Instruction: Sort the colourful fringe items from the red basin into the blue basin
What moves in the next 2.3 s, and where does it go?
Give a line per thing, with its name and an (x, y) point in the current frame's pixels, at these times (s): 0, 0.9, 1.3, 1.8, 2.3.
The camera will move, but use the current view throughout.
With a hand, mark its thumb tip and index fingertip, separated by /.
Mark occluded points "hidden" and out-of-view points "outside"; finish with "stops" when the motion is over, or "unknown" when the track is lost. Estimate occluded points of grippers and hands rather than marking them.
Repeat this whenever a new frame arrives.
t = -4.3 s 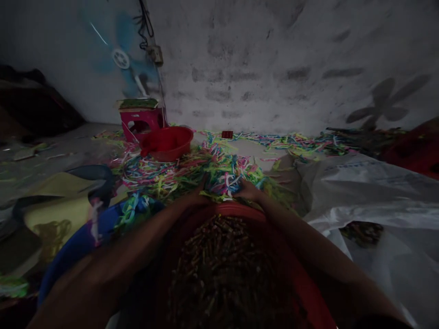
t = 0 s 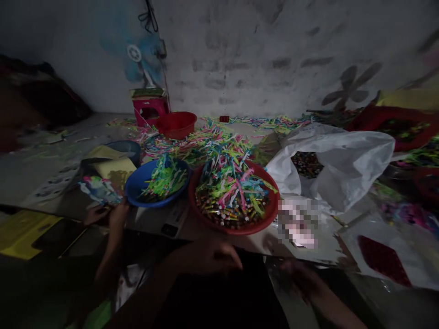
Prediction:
pale pink fringe strip: hidden (219, 216) (228, 225) (222, 201) (212, 191)
left hand: (210, 229)/(211, 231) (208, 210)/(212, 210) (219, 209)/(218, 213) (230, 203)/(230, 194) (219, 189)/(218, 184)
right hand: (286, 267)/(276, 266) (242, 215)/(237, 207) (244, 226)/(240, 222) (232, 206)/(236, 203) (235, 208)/(233, 206)

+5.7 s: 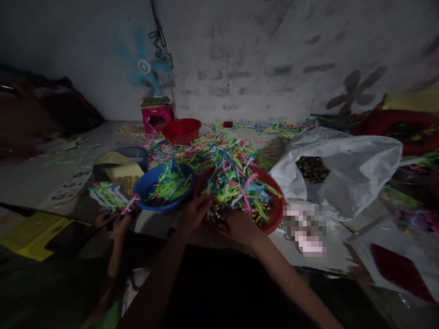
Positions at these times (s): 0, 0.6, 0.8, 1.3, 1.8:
whitish fringe strip: (209, 212) (209, 197) (213, 197) (215, 200) (216, 200)
left hand: (208, 198)/(208, 191) (222, 197)/(217, 191) (224, 197)/(218, 193) stops
right hand: (222, 224)/(223, 223) (238, 216)/(237, 212) (235, 216)/(234, 212) stops

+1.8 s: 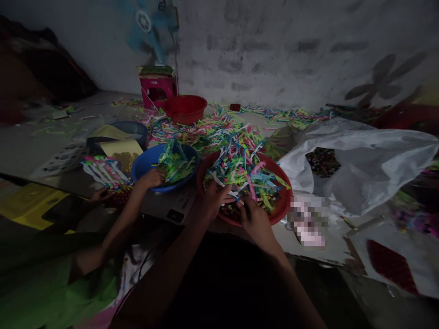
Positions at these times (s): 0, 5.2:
left hand: (232, 185)/(226, 180) (220, 187)/(216, 172)
right hand: (241, 203)/(239, 199) (236, 212)/(230, 204)

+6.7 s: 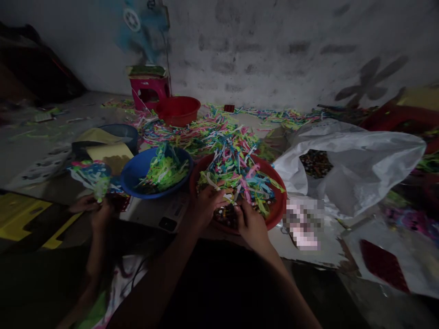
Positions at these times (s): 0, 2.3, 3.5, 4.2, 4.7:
cream fringe strip: hidden hidden (220, 189) (221, 193) (190, 163)
left hand: (226, 190)/(224, 182) (219, 203)/(219, 190) (228, 194)/(226, 185) (231, 199)/(231, 191) (198, 176)/(196, 165)

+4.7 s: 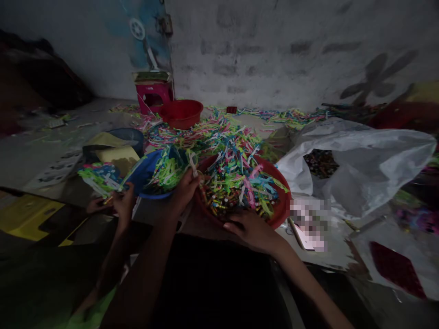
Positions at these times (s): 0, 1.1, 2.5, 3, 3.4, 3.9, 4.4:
bluish white fringe strip: hidden (236, 208) (226, 192) (191, 155) hidden hidden hidden
pink fringe strip: hidden hidden hidden hidden (250, 178) (246, 177) (230, 182)
left hand: (202, 176)/(200, 166) (228, 211)/(232, 195) (235, 196)/(233, 189) (194, 169)/(190, 159) (220, 178)/(222, 169) (233, 175)/(235, 177) (228, 193)/(225, 182)
right hand: (226, 224)/(228, 227) (242, 208)/(241, 207) (241, 208)/(241, 208) (227, 219)/(226, 220) (231, 216)/(232, 217) (241, 229)/(234, 221) (247, 210)/(244, 209)

